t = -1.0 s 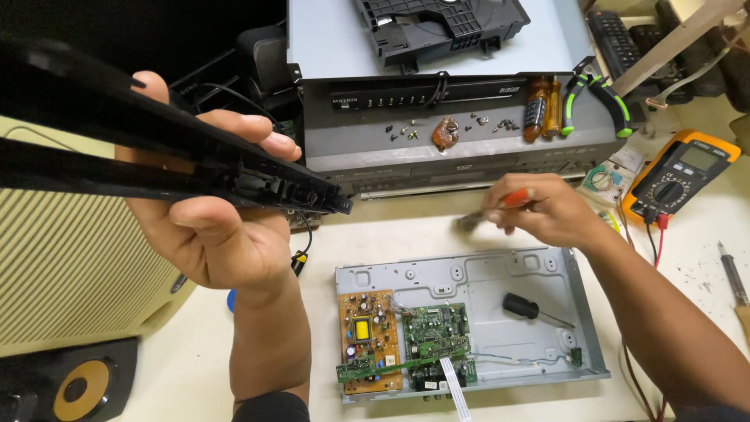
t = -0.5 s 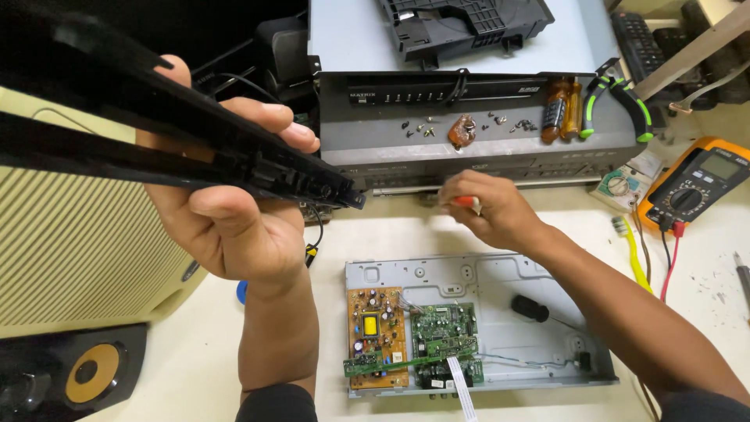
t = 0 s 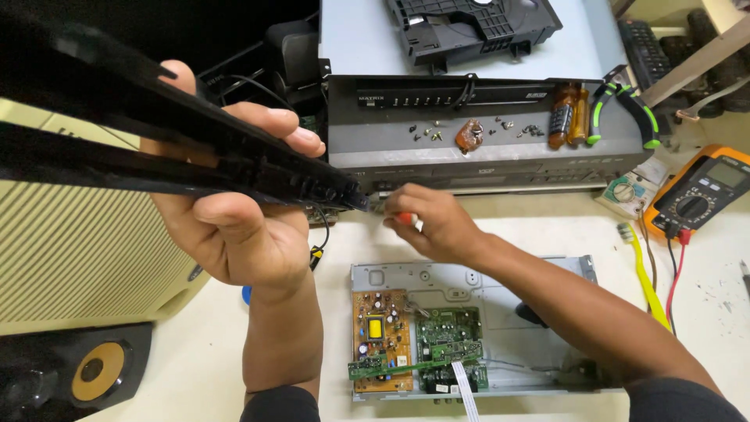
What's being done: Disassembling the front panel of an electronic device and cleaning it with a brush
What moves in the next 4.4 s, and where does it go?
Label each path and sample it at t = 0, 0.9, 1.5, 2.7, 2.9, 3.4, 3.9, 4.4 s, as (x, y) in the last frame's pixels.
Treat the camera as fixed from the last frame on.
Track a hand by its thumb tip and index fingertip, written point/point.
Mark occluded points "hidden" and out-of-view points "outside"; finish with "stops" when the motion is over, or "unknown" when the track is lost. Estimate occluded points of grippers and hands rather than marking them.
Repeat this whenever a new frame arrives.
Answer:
black plastic front panel: (166, 131) (177, 121) (189, 149) (224, 147) (220, 148) (216, 150) (221, 152) (210, 156)
red-handled brush: (393, 213) (429, 218) (483, 231) (611, 205) (609, 218) (587, 211) (552, 224) (565, 218)
left hand: (211, 205)/(173, 95) (233, 205)/(199, 101) (202, 203)/(165, 101) (222, 202)/(174, 95) (227, 205)/(180, 100) (219, 207)/(174, 97) (228, 207)/(187, 99) (221, 215)/(173, 97)
right hand: (383, 226)/(385, 220) (421, 229)/(419, 221) (482, 249)/(477, 239) (614, 213)/(609, 208) (607, 221)/(599, 219) (582, 219)/(577, 217) (545, 227)/(544, 225) (560, 226)/(556, 218)

